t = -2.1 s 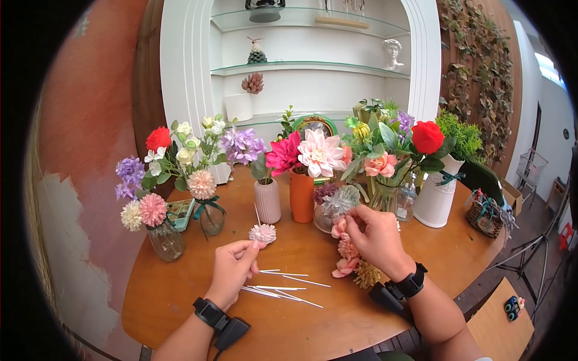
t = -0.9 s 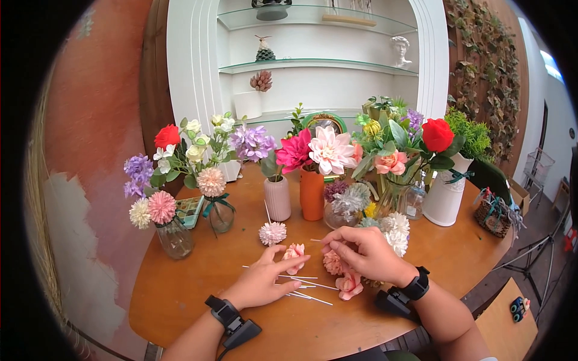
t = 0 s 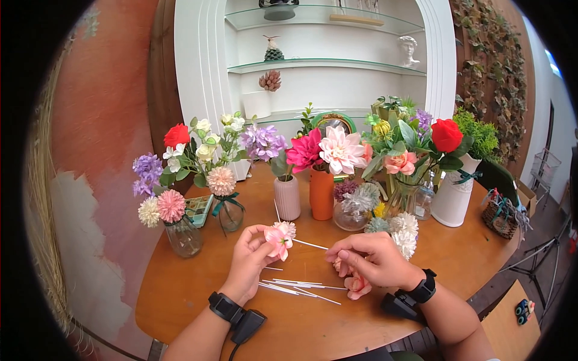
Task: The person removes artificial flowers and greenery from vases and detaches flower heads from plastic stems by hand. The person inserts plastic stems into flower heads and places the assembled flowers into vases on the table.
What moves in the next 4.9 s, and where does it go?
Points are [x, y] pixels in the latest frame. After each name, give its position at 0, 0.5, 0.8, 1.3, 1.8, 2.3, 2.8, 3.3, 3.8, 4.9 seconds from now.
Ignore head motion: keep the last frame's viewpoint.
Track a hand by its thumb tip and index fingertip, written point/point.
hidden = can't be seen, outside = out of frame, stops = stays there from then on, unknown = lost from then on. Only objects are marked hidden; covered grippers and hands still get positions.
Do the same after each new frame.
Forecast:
pink rose flower head: [278, 242] [281, 242] [281, 242] [281, 242] [281, 242] [281, 242] [281, 243] [283, 241] [291, 243] [289, 231]
white plastic stem: [312, 245] [313, 248] [313, 248] [313, 247] [313, 247] [313, 248] [311, 253] [311, 259] [312, 261] [312, 250]
left hand: [276, 242]/[270, 231] [276, 241]/[273, 229] [276, 241]/[273, 229] [277, 241]/[274, 230] [277, 242]/[274, 230] [278, 242]/[275, 230] [279, 241]/[280, 229] [277, 239]/[280, 227] [283, 244]/[288, 231] [278, 236]/[275, 222]
right hand: [342, 252]/[332, 253] [341, 254]/[329, 256] [341, 254]/[329, 256] [341, 253]/[329, 254] [341, 253]/[330, 255] [341, 253]/[330, 255] [338, 261]/[328, 262] [333, 276]/[323, 273] [334, 276]/[323, 272] [335, 266]/[329, 263]

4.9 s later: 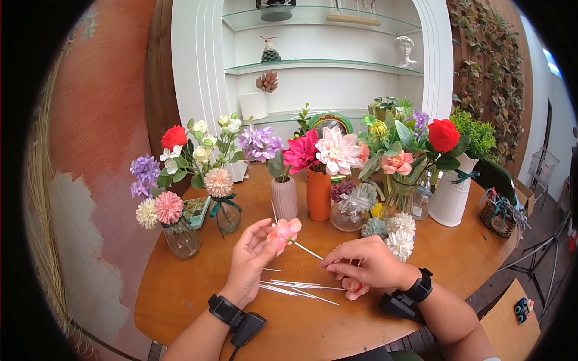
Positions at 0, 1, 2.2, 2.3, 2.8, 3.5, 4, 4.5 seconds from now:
pink rose flower head: [285, 232] [301, 244] [318, 261] [319, 261] [324, 260] [431, 174] [417, 179] [415, 183]
white plastic stem: [309, 251] hidden [294, 272] [295, 273] [304, 267] hidden hidden hidden
left hand: [275, 237]/[272, 223] [299, 263]/[304, 256] [308, 274]/[308, 267] [308, 275]/[307, 268] [308, 274]/[306, 262] [295, 260]/[297, 252] stops
right hand: [333, 266]/[326, 264] [325, 282]/[326, 271] [331, 269]/[327, 238] [329, 272]/[324, 241] [334, 267]/[333, 249] [437, 186]/[443, 177] [425, 186]/[424, 178] [422, 192]/[420, 184]

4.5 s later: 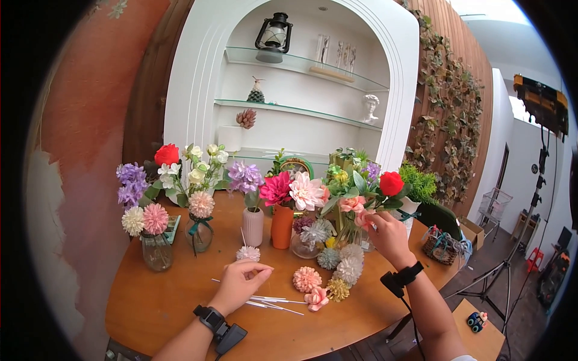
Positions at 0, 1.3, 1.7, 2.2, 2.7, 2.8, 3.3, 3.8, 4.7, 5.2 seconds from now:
pale lilac pompom flower with stem: [247, 255] [246, 257] [250, 256] [281, 205] [276, 201] [275, 201] [267, 201] [251, 213] [259, 205] [260, 209]
left hand: [267, 273]/[269, 270] [244, 276]/[237, 275] [238, 265]/[234, 266] [240, 264]/[238, 265] [240, 264]/[238, 265] [240, 264]/[238, 266] [241, 265]/[238, 266] [241, 265]/[238, 266] [241, 266]/[239, 267] [244, 270]/[241, 270]
right hand: [370, 226]/[369, 220] [257, 263]/[247, 251] [257, 261]/[252, 250] [275, 213]/[278, 200] [269, 201]/[281, 189] [268, 201]/[281, 190] [262, 197]/[275, 200] [258, 207]/[264, 201] [262, 213]/[262, 196] [273, 237]/[277, 236]

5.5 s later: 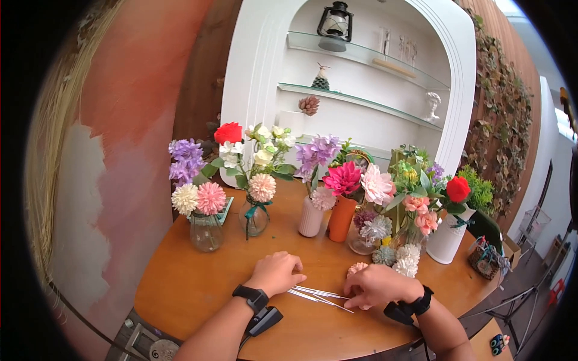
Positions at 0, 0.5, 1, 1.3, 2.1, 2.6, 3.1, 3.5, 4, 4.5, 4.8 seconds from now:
peach pompom flower head: [358, 270] [358, 270] [358, 270] [353, 269] [340, 267] [312, 262] [298, 261] [294, 243] [295, 247] [301, 254] [307, 257]
white plastic stem: hidden [330, 291] [335, 292] [349, 254] [356, 260] [360, 263] [351, 259] [343, 257] [337, 265] stops
left hand: [302, 277]/[296, 271] [301, 279]/[296, 278] [291, 267]/[289, 263] [291, 277]/[287, 275] [314, 278]/[314, 270] [314, 287]/[327, 272] [305, 266]/[306, 252] [300, 246]/[298, 234] [301, 250]/[300, 237] [305, 257]/[306, 244] [313, 258]/[314, 243]
right hand: [348, 302]/[353, 293] [356, 301]/[359, 297] [363, 298]/[361, 292] [369, 281]/[365, 272] [369, 265]/[366, 267] [368, 268]/[362, 270] [365, 272]/[357, 271] [364, 277]/[354, 275] [359, 284]/[350, 281] stops

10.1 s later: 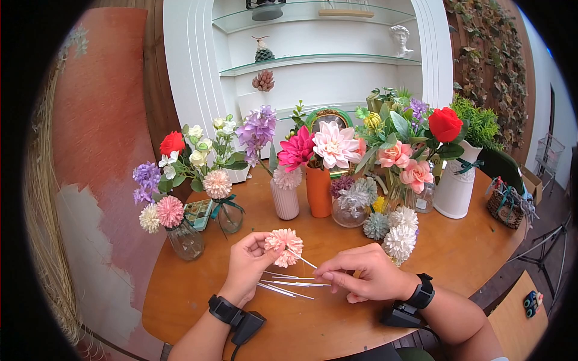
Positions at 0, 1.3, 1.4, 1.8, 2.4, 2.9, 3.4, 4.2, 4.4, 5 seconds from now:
peach pompom flower head: [284, 247] [287, 249] [287, 249] [288, 251] [288, 247] [249, 224] [189, 181] [204, 179] [204, 180] [207, 188]
white plastic stem: [303, 260] [304, 261] [305, 261] [307, 265] [303, 264] [276, 245] hidden hidden hidden hidden
right hand: [328, 276]/[317, 273] [325, 277]/[316, 273] [325, 277]/[316, 273] [326, 280]/[317, 276] [324, 284]/[313, 280] [332, 266]/[323, 260] [334, 262]/[328, 260] stops

